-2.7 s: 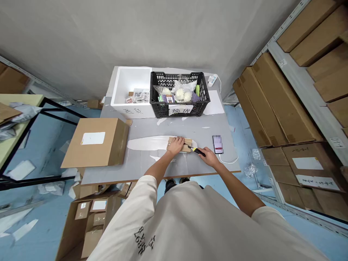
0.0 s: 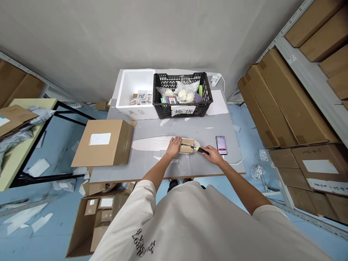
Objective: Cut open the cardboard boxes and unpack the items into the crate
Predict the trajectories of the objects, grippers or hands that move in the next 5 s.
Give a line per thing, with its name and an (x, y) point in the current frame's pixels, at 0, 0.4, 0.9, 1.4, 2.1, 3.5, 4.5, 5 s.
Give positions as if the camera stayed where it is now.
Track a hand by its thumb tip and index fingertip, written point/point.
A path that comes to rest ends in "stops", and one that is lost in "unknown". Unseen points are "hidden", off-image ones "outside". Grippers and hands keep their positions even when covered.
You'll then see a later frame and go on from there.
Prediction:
black and yellow utility knife: (201, 150) (200, 149) (211, 142) (205, 143) (201, 143) (193, 143) (186, 146) (202, 146)
left hand: (179, 147)/(183, 139) (178, 147)/(183, 139) (178, 147)/(182, 140) (176, 146)/(177, 140) (176, 143)/(172, 138) (177, 159)/(182, 152) stops
right hand: (204, 153)/(200, 147) (203, 153)/(200, 146) (212, 146)/(211, 141) (206, 148)/(208, 145) (198, 142)/(201, 142) (196, 145)/(194, 145) (186, 149)/(185, 147) (203, 148)/(204, 149)

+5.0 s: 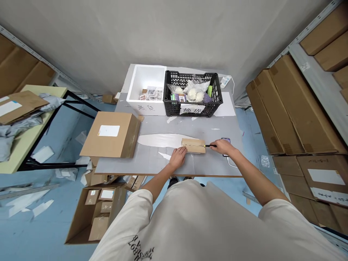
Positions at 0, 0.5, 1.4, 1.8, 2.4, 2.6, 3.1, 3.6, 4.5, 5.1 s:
black and yellow utility knife: (210, 146) (221, 146) (214, 145) (216, 150) (220, 156) (219, 154) (217, 152) (214, 151) (218, 142) (202, 140)
left hand: (183, 157)/(189, 150) (188, 154)/(190, 150) (196, 152)/(199, 147) (197, 152)/(199, 147) (197, 152)/(199, 147) (197, 153)/(199, 148) (196, 146)/(198, 142) (197, 147)/(200, 139) (198, 149)/(199, 141) (190, 152)/(192, 146)
right hand: (211, 148)/(212, 149) (224, 147)/(224, 149) (218, 146)/(215, 145) (219, 152)/(216, 154) (221, 157)/(219, 159) (221, 155)/(220, 157) (219, 155)/(215, 150) (216, 154)/(213, 148) (219, 145)/(219, 141) (204, 143)/(203, 143)

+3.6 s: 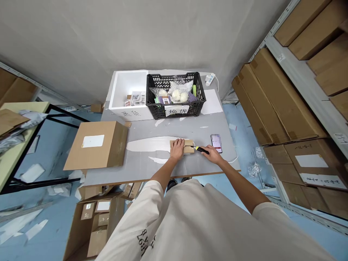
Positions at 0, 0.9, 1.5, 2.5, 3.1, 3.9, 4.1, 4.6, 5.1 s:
black and yellow utility knife: (201, 149) (205, 140) (188, 140) (192, 139) (197, 144) (194, 146) (197, 150) (200, 154) (198, 152)
left hand: (184, 147)/(186, 139) (185, 149)/(185, 141) (177, 153)/(178, 147) (179, 159)/(188, 148) (176, 156)/(184, 146) (180, 153)/(184, 148) (180, 153)/(184, 148) (180, 154)/(183, 149) (181, 153)/(184, 145)
right hand: (203, 153)/(200, 147) (205, 143)/(205, 139) (189, 143)/(190, 143) (193, 142)/(194, 143) (198, 146)/(198, 147) (197, 149)/(197, 149) (198, 152)/(200, 153) (199, 155)/(200, 157) (197, 153)/(199, 155)

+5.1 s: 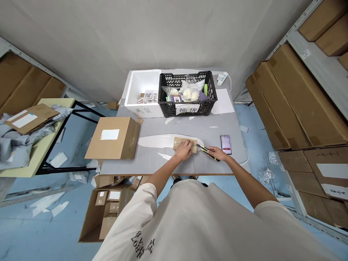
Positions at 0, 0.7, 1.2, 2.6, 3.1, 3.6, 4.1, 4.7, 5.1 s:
black and yellow utility knife: (207, 151) (204, 151) (213, 144) (215, 150) stops
left hand: (190, 150)/(193, 144) (188, 145)/(190, 139) (188, 146)/(189, 139) (176, 149)/(175, 139) (175, 149)/(173, 140) (174, 150)/(175, 151) (176, 154)/(180, 149) (175, 155)/(177, 139) (175, 156)/(177, 139)
right hand: (206, 152)/(207, 154) (206, 154)/(203, 148) (214, 149)/(215, 144) (197, 147)/(196, 142) (194, 142)/(192, 137) (193, 141)/(192, 138) (189, 146)/(192, 139) (189, 147)/(191, 139) (200, 146)/(199, 138)

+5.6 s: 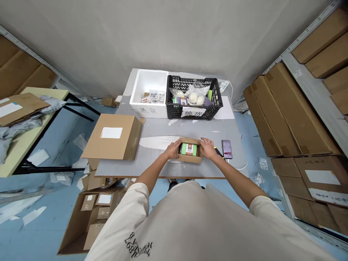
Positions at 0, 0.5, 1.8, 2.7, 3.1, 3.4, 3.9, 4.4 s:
small cardboard box: (190, 150) (190, 151) (189, 151) (188, 149) (189, 148) (187, 143) (164, 136) (159, 136)
green multicolored pack with label: (189, 149) (181, 149) (195, 143) (212, 146) stops
left hand: (180, 158)/(182, 141) (179, 157)/(182, 141) (180, 158)/(181, 141) (182, 149)/(175, 137) (185, 162)/(184, 145) (181, 153)/(177, 139) (158, 145)/(153, 133) (155, 146)/(154, 134)
right hand: (203, 148)/(198, 141) (184, 152)/(180, 152) (199, 147)/(199, 138) (210, 148)/(209, 146) (202, 149)/(200, 150) (197, 145)/(196, 146) (168, 142)/(171, 133) (166, 137)/(168, 134)

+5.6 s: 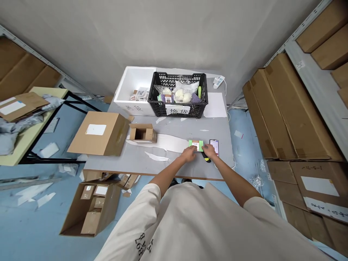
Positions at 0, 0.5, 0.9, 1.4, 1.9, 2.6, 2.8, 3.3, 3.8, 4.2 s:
green multicolored pack with label: (196, 146) (186, 145) (184, 142) (181, 142) (182, 139) (182, 141) (182, 139) (184, 131) (176, 106) (168, 86)
left hand: (195, 155)/(197, 149) (190, 150)/(182, 142) (180, 146)/(176, 141) (177, 148)/(175, 135) (173, 145)/(176, 138) (178, 147)/(179, 137) (178, 146)/(178, 136) (180, 138)/(180, 127) (171, 112)/(170, 99) (166, 111)/(163, 98)
right hand: (202, 147)/(203, 146) (191, 143)/(192, 144) (191, 143)/(193, 137) (186, 147)/(187, 137) (187, 136)/(188, 134) (187, 147)/(186, 133) (188, 146)/(189, 132) (192, 137)/(191, 127) (183, 114)/(186, 99) (179, 116)/(180, 105)

